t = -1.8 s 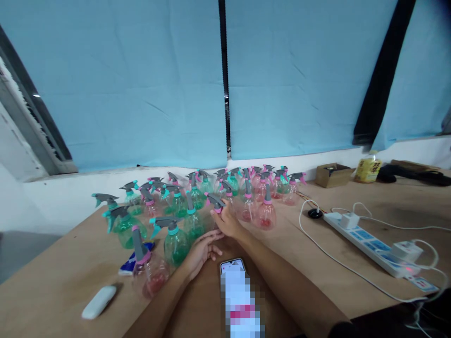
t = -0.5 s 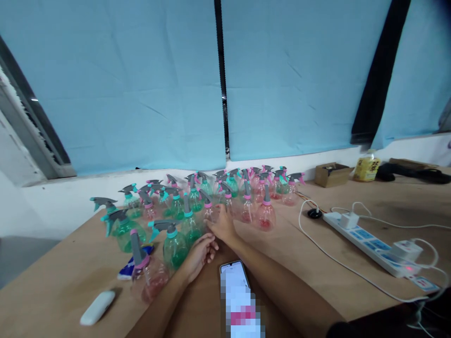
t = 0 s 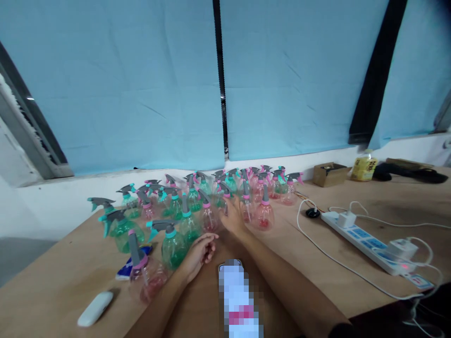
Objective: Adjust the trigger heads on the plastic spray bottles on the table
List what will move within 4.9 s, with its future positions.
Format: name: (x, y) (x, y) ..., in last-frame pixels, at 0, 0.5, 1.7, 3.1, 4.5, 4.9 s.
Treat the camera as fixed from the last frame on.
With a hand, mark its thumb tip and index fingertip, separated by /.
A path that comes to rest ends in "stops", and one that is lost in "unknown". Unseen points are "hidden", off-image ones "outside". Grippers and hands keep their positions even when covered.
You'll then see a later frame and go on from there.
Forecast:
pink spray bottle with grey trigger head: (228, 201) (229, 208) (226, 234) (225, 235) (224, 227) (231, 216)
right hand: (222, 210)/(223, 198) (224, 206)/(227, 202) (217, 221)/(214, 224) (217, 223)/(212, 224) (217, 214)/(216, 214) (227, 210)/(231, 196)

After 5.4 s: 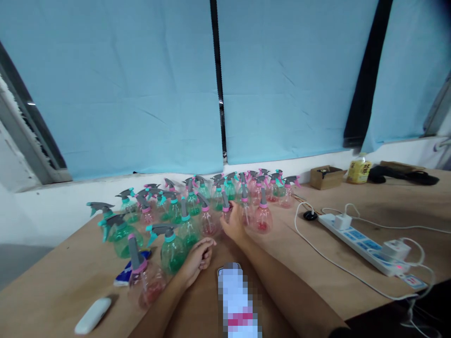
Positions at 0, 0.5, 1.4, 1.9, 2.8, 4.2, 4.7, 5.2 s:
pink spray bottle with grey trigger head: (246, 209) (246, 209) (244, 209) (241, 219) (230, 240) stops
right hand: (224, 215)/(229, 202) (226, 216)/(230, 204) (239, 212)/(238, 204) (233, 210)/(239, 199) (223, 228)/(218, 229) (223, 230)/(218, 231) (224, 229)/(217, 231) (219, 228)/(213, 224)

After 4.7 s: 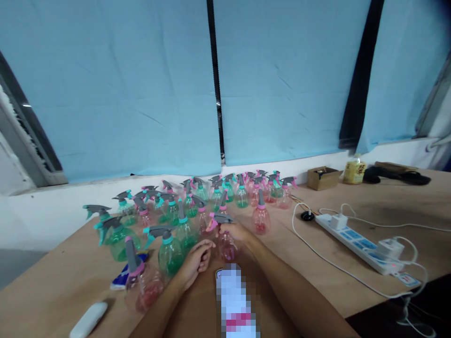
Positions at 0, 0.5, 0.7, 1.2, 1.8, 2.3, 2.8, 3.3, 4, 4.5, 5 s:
pink spray bottle with grey trigger head: (227, 241) (227, 240) (225, 239) (238, 225) (240, 218) (243, 214) stops
pink spray bottle with grey trigger head: (261, 216) (261, 216) (261, 216) (261, 216) (261, 216) (261, 216) (261, 216) (261, 216) (261, 219) (238, 234) (233, 239)
right hand: (222, 231)/(215, 233) (218, 229)/(211, 226) (217, 228)/(213, 226) (232, 214)/(230, 208) (235, 216)/(239, 200) (239, 213)/(245, 198) (235, 220)/(243, 200) (244, 215)/(249, 199) (257, 208)/(266, 193) (232, 220)/(227, 211) (225, 228)/(220, 227)

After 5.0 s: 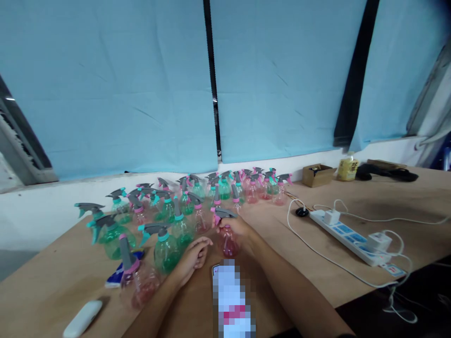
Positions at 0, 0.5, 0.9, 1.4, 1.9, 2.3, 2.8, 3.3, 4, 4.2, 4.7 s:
pink spray bottle with grey trigger head: (229, 236) (228, 236) (228, 236) (229, 236) (228, 237) (228, 236) (225, 230) (257, 219) (257, 213) (257, 213) (255, 216)
right hand: (221, 225)/(216, 224) (220, 226)/(214, 226) (220, 226)/(215, 225) (219, 225)/(215, 225) (219, 226)/(215, 225) (220, 225)/(215, 225) (217, 219)/(218, 204) (255, 207)/(252, 203) (253, 199)/(261, 190) (256, 198)/(262, 191) (207, 228)/(200, 225)

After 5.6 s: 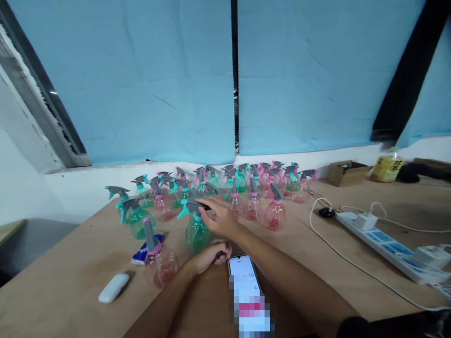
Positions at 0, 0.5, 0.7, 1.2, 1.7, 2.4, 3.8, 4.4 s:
green spray bottle with grey trigger head: (198, 229) (225, 217) (243, 220) (247, 222) (246, 221) (238, 227) stops
pink spray bottle with grey trigger head: (160, 260) (160, 260) (160, 260) (161, 257) (170, 241) (179, 226) stops
left hand: (228, 252)/(227, 255) (229, 250)/(228, 252) (226, 243)/(226, 247) (185, 299)/(186, 306) unknown
right hand: (202, 211)/(194, 202) (233, 201)/(229, 192) (238, 203)/(234, 195) (238, 204)/(241, 194) (237, 203)/(239, 196) (232, 214)/(225, 213) stops

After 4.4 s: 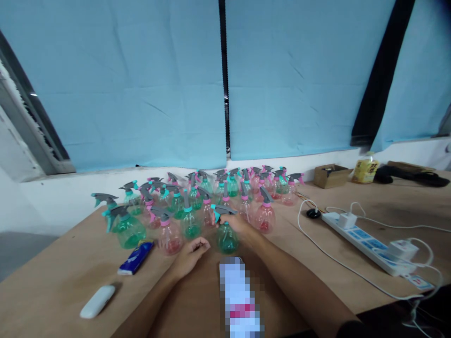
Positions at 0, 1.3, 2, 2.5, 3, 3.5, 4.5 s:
green spray bottle with grey trigger head: (227, 233) (184, 228) (160, 259) (158, 263) stops
pink spray bottle with grey trigger head: (169, 234) (169, 234) (169, 234) (169, 234) (176, 230) (194, 224) (227, 223)
left hand: (209, 245)/(208, 250) (213, 255)/(215, 260) (209, 253)/(213, 248) (208, 246)/(212, 249) (216, 263)/(214, 271) (216, 267)/(212, 276) (204, 239)/(203, 251)
right hand: (220, 220)/(213, 220) (192, 207)/(193, 210) (157, 239)/(158, 230) (161, 232)/(160, 221) (185, 219)/(177, 218) (201, 209)/(200, 206) (221, 209)/(219, 203)

